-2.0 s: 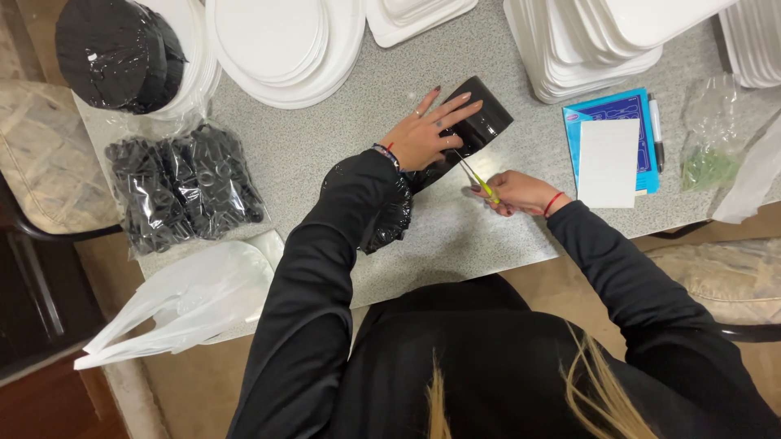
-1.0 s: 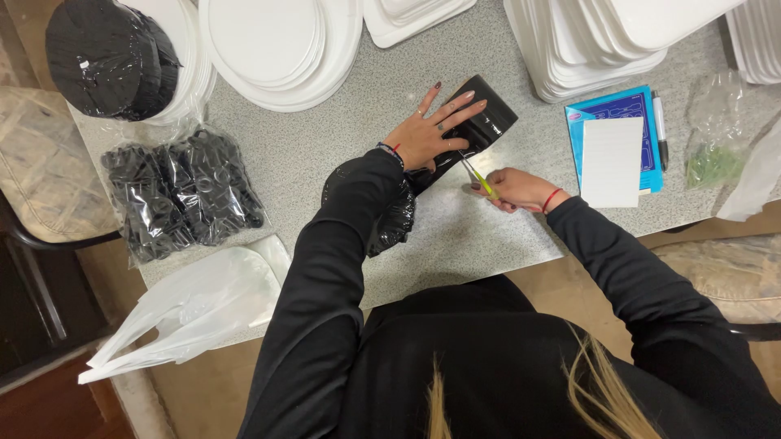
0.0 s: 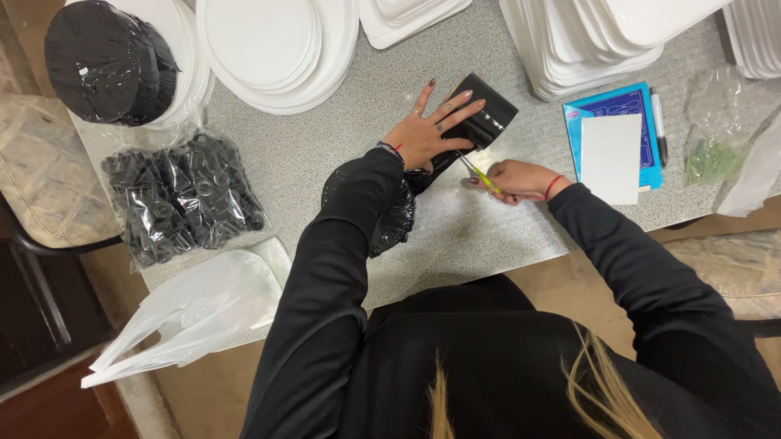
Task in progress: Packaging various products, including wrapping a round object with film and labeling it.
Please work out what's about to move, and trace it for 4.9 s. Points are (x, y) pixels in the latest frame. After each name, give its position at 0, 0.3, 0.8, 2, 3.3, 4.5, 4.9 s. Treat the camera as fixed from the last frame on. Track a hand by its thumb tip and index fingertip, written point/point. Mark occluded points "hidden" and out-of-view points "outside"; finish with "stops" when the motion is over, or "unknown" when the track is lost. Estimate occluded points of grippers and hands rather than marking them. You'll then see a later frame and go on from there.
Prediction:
green-handled scissors: (481, 177) (485, 178) (480, 173) (464, 160) (459, 153) stops
left hand: (427, 177)/(472, 145) (426, 177)/(471, 146) (428, 175)/(471, 144) (431, 175)/(475, 146) (436, 157)/(468, 132) (436, 137)/(426, 115) (437, 142)/(428, 118)
right hand: (475, 184)/(492, 196) (479, 187)/(490, 197) (472, 180)/(489, 191) (461, 162)/(471, 174) stops

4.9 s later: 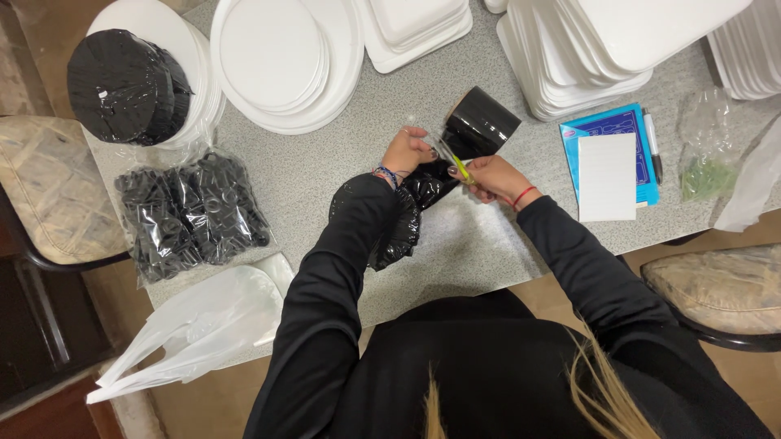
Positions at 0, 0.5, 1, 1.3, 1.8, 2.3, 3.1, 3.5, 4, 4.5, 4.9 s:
round package wrapped in black film: (386, 224) (386, 224) (386, 224) (386, 224) (376, 219) (374, 214) (374, 214) (372, 216) (368, 219) (372, 220) (373, 221)
roll of black film: (483, 121) (483, 121) (462, 136) (473, 120) (482, 116) (482, 116) (482, 116) (482, 116) (482, 116) (426, 179) (433, 147)
green-handled scissors: (458, 165) (498, 192) (490, 206) stops
left hand: (434, 157)/(425, 134) (425, 152)/(426, 129) (419, 161)/(423, 141) (414, 168)/(419, 148) (403, 179)/(401, 151) (405, 238)/(385, 196) (384, 234)/(350, 190) (323, 219)/(331, 191) (324, 218)/(342, 191) (341, 219)/(347, 194) (349, 218)/(341, 195)
right hand: (452, 173)/(468, 183) (504, 207)/(519, 194) (468, 159)/(482, 114) (450, 158)/(457, 130) (418, 171)/(430, 173) (421, 166)/(418, 174) (372, 212)/(380, 188) (359, 242)/(365, 216) (377, 268)/(379, 210) (400, 243)/(388, 208) (427, 175)/(432, 132)

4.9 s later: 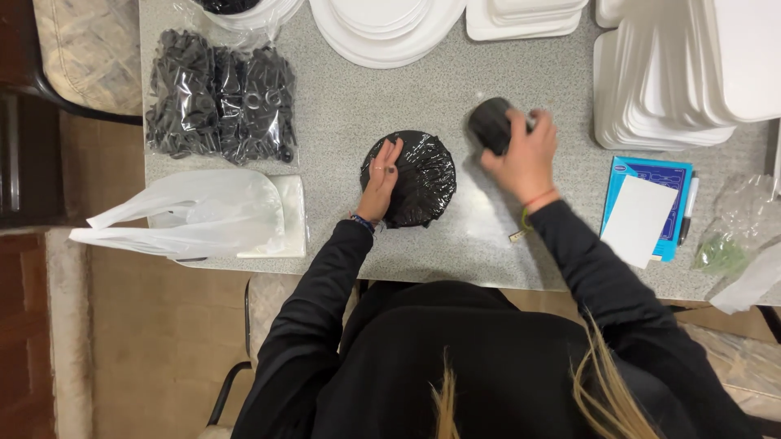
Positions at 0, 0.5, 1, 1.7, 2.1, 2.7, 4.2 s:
round package wrapped in black film: (409, 179) (410, 179) (410, 158) (419, 101) (452, 116) (471, 77) (500, 157)
roll of black film: (499, 127) (524, 108) stops
left hand: (392, 166)/(389, 141) (372, 169)/(352, 145) (372, 160)/(350, 135) (364, 135)/(363, 109) (380, 130)/(398, 108) (405, 110)/(424, 90) (442, 177)/(414, 108)
right hand: (486, 150)/(511, 109) (487, 123)/(509, 93) (470, 145)/(469, 125) (565, 183)/(503, 115) (576, 83)/(543, 17) (490, 127)/(518, 61) (556, 145)/(579, 66)

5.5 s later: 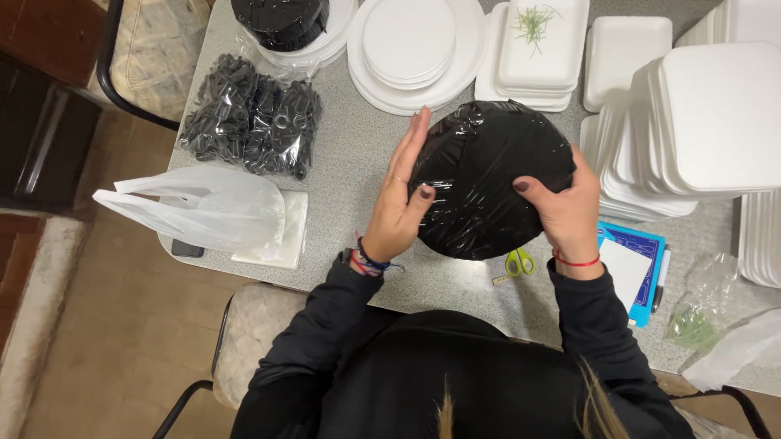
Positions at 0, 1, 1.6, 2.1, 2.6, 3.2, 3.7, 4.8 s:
round package wrapped in black film: (491, 179) (484, 229) (476, 158) (478, 177) (469, 167) (458, 170) (415, 132) (430, 167)
roll of black film: (522, 155) (522, 155) hidden hidden hidden hidden (507, 151) (543, 120)
left hand: (430, 183)/(417, 117) (495, 241)/(516, 159) (415, 142)/(414, 111) (402, 171)/(424, 147) (431, 194)/(418, 153) (412, 187)/(404, 150) (375, 150)/(391, 138) (400, 177)/(384, 163)
right hand: (520, 176)/(539, 144) (471, 247)/(507, 177) (524, 175)/(555, 132) (468, 244)/(463, 216) (447, 183)/(479, 114) (512, 106)/(493, 127) (507, 147)/(519, 133) (511, 190)/(533, 171)

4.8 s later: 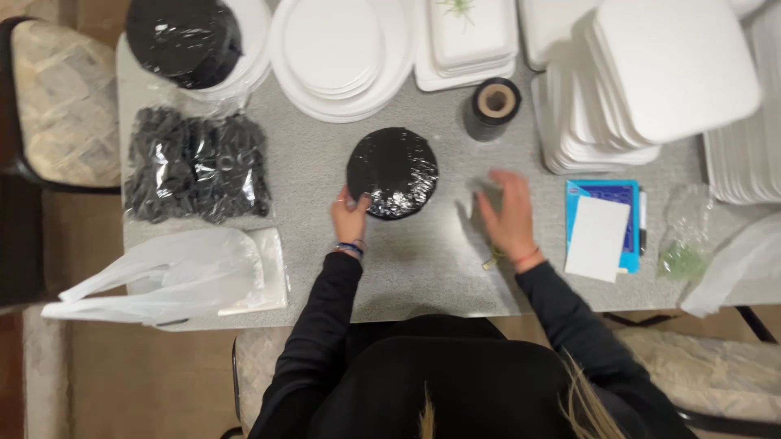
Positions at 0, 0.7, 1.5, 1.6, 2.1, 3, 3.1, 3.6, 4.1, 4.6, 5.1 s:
black and white marker: (642, 222) (646, 210) (622, 210) (635, 213) (634, 231) (591, 230) (591, 230) (590, 229) (591, 229) (590, 228) (607, 233)
left hand: (364, 194)/(343, 183) outside outside (644, 364)/(656, 369) (548, 267)/(575, 228) (541, 267)/(570, 227) (540, 266)/(570, 227) (539, 266)/(569, 227) (539, 265)/(568, 226) (537, 264)/(569, 227) (571, 227)/(576, 198)
right hand: (480, 194)/(498, 171) (659, 229)/(673, 219) (632, 227)/(639, 224) (644, 230)/(653, 229) (638, 221)/(638, 217) (587, 214)/(590, 214) (587, 213)/(590, 213) (586, 213)/(588, 212) (588, 213)/(591, 213) (591, 212)/(595, 213) (617, 237)/(623, 244)

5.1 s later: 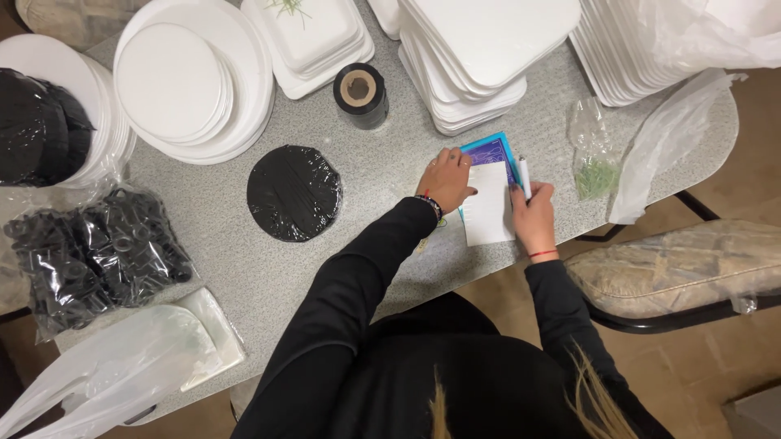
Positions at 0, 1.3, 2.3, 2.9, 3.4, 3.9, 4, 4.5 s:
black and white marker: (526, 180) (507, 170) stops
white label sheet: (487, 204) (344, 281) (191, 438) (164, 361) (80, 368) (115, 357) (116, 356) (169, 337)
small white sticker: hidden hidden hidden (250, 274) (255, 193) (246, 204) (243, 205) (232, 209)
left hand: (475, 192)/(470, 164) (360, 253)/(358, 244) (273, 330)/(270, 318) (234, 301)/(232, 281) (132, 357)/(124, 342) (152, 352)/(147, 335) (155, 350)/(151, 333) (200, 330)/(200, 313)
right hand: (520, 188)/(529, 192) (378, 251)/(376, 246) (284, 322)/(274, 325) (265, 269)/(251, 272) (259, 190)/(258, 190) (259, 215)/(250, 206) (262, 214)/(244, 203) (255, 234)/(238, 214)

